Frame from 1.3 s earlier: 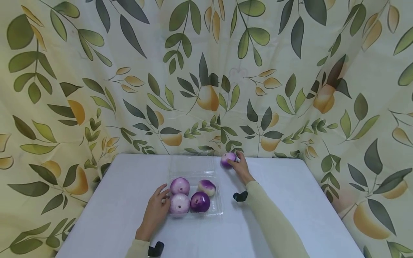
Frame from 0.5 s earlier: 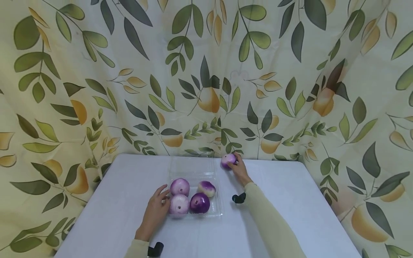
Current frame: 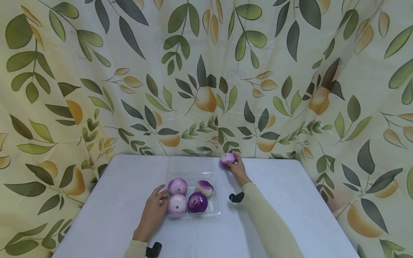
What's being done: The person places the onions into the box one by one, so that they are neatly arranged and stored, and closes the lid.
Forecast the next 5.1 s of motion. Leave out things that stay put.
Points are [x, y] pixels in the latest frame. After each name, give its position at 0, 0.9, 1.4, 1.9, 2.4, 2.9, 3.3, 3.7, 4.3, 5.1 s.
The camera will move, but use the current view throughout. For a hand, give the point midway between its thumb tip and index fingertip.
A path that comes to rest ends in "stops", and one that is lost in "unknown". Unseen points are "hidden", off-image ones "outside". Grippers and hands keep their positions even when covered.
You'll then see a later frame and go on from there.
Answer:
pale purple peeled onion: [228, 161] [226, 156] [227, 158] [229, 161] [230, 166] [229, 170] [228, 172] [225, 173] [219, 176] [212, 178]
right hand: [238, 157] [237, 154] [238, 156] [240, 159] [242, 164] [241, 168] [240, 170] [238, 170] [231, 175] [225, 177]

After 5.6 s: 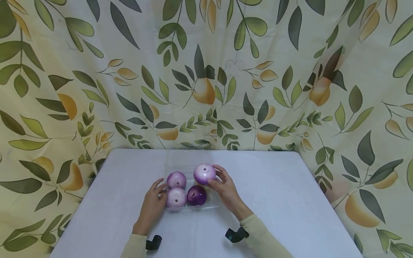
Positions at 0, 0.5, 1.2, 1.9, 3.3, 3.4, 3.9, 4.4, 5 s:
pale purple peeled onion: [205, 174] [198, 176] [192, 178] [188, 181] stops
right hand: [218, 173] [209, 174] [204, 176] [201, 179] [212, 170] [213, 169] [219, 161] [222, 157] [223, 154]

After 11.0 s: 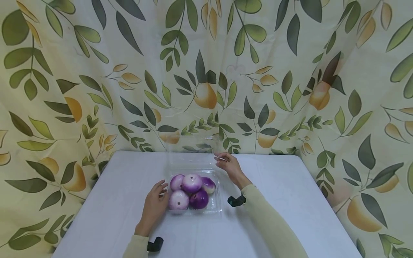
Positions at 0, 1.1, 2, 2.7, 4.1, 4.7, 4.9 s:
left hand: [174, 187] [168, 147] [171, 146] [170, 154] [172, 176] [174, 181] [174, 182]
right hand: [225, 160] [225, 162] [228, 158] [230, 151] [228, 171] [229, 178] [229, 180]

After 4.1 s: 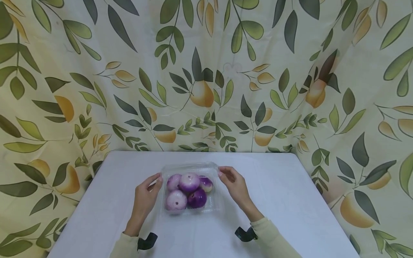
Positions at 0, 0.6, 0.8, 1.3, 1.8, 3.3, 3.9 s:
left hand: [169, 176] [171, 181] [171, 183] [171, 185] [170, 187] stops
right hand: [226, 171] [226, 178] [226, 179] [228, 182] [228, 184] stops

